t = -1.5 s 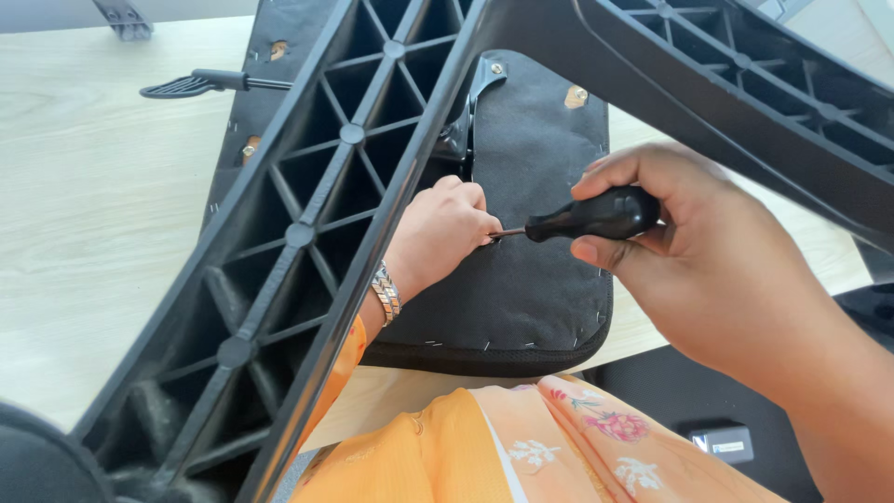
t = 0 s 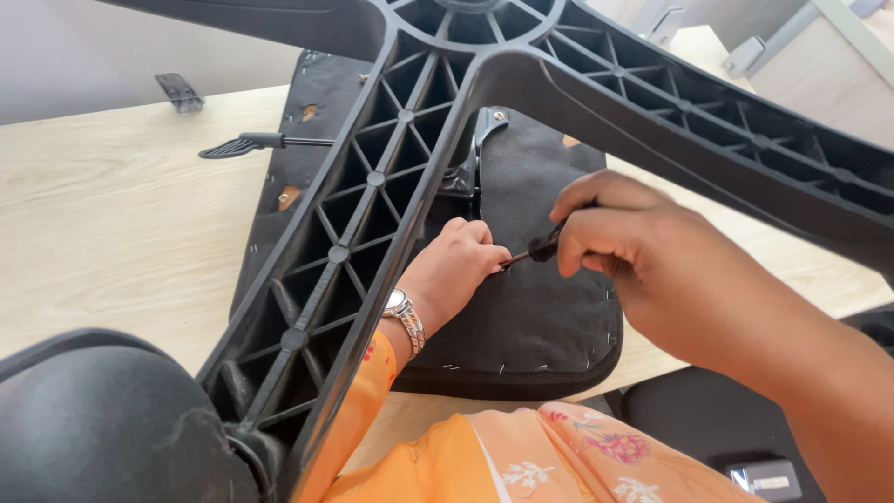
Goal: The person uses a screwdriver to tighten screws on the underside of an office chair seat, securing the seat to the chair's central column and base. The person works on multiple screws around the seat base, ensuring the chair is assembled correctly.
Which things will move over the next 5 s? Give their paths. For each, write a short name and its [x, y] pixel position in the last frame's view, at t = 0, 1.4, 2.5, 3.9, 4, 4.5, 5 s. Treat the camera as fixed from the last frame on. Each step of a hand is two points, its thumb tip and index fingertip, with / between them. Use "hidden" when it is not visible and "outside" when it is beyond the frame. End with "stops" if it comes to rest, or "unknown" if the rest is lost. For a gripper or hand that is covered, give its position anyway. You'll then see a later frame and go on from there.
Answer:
black-handled screwdriver: [548, 247] [643, 323] [684, 262] [550, 243] [548, 245] [514, 220] [514, 220]
left hand: [495, 268]/[504, 262] [494, 273]/[499, 263] [491, 265]/[487, 263] [481, 275]/[483, 271] [483, 274]/[488, 266] [488, 268]/[478, 265] [476, 266]/[474, 260]
right hand: [602, 271]/[577, 271] [566, 269]/[558, 247] [611, 251]/[624, 233] [524, 299]/[536, 275] [520, 304]/[525, 277] [502, 269]/[504, 251] [497, 265]/[491, 264]

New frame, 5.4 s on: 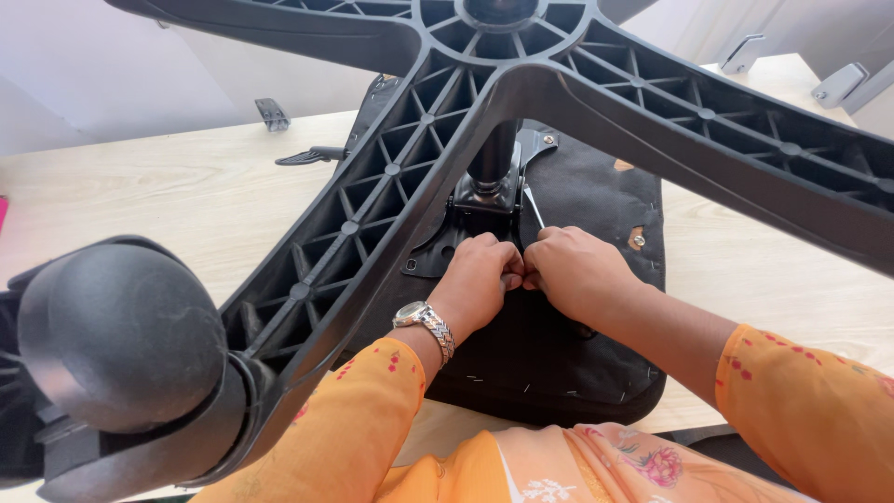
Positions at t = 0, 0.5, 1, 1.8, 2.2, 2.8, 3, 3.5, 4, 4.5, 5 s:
left hand: [516, 279]/[514, 274] [512, 280]/[512, 274] [537, 317]/[517, 301] [525, 297]/[519, 293] [488, 266]/[456, 227] [485, 255]/[441, 234] [486, 255]/[442, 229] [484, 255]/[435, 215] [482, 254]/[433, 216] [514, 275]/[434, 218] [515, 275]/[435, 214]
right hand: [529, 277]/[533, 274] [531, 273]/[540, 272] [538, 285]/[546, 280] [533, 291]/[545, 286] [530, 289]/[543, 291] [531, 290]/[544, 288] [543, 284]/[547, 288] [531, 288]/[548, 285] [528, 285]/[542, 286] [522, 283]/[546, 283] [536, 286]/[549, 287]

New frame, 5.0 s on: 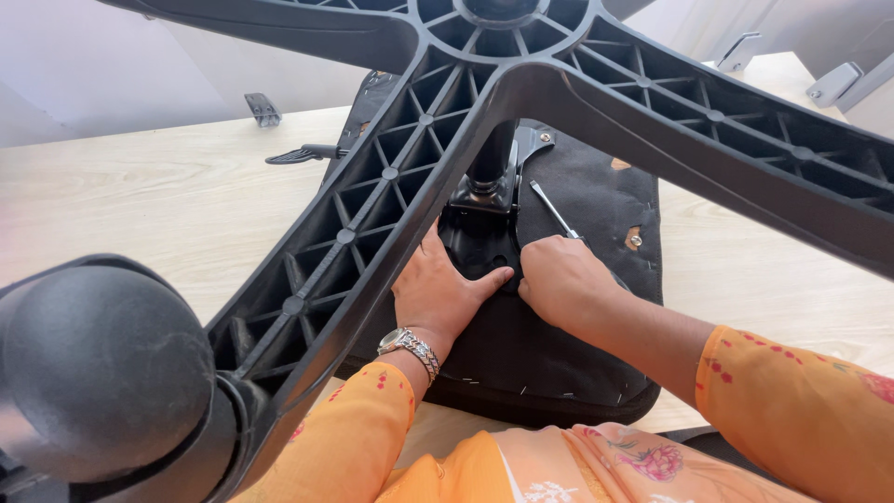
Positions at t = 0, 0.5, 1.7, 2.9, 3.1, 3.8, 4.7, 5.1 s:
left hand: [509, 274]/[427, 211] [503, 273]/[428, 206] [450, 243]/[432, 214] stops
right hand: [530, 285]/[543, 286] [546, 295]/[531, 293] [544, 299]/[526, 285] [522, 285]/[547, 283] [520, 284]/[544, 284] [531, 280]/[535, 287] [513, 287]/[540, 292] [528, 284]/[541, 286]

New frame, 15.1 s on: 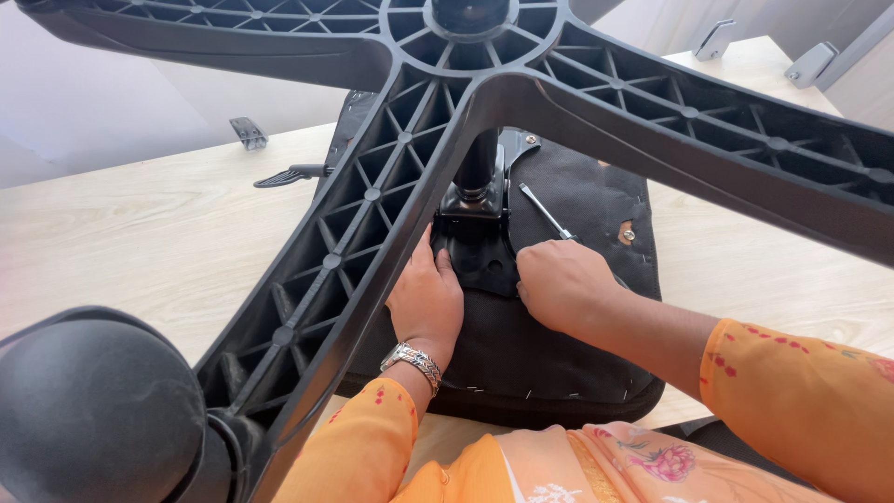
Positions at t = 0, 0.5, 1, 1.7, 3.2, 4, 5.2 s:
left hand: [446, 254]/[423, 222] [444, 254]/[423, 222] [449, 255]/[427, 222] [449, 256]/[426, 220] [448, 256]/[427, 230] [450, 256]/[426, 220] [524, 291]/[525, 282]
right hand: [524, 286]/[537, 287] [523, 290]/[540, 285] [522, 290]/[539, 289] [524, 289]/[535, 285] [524, 280]/[532, 282] [528, 283]/[526, 282] [544, 300]/[544, 293]

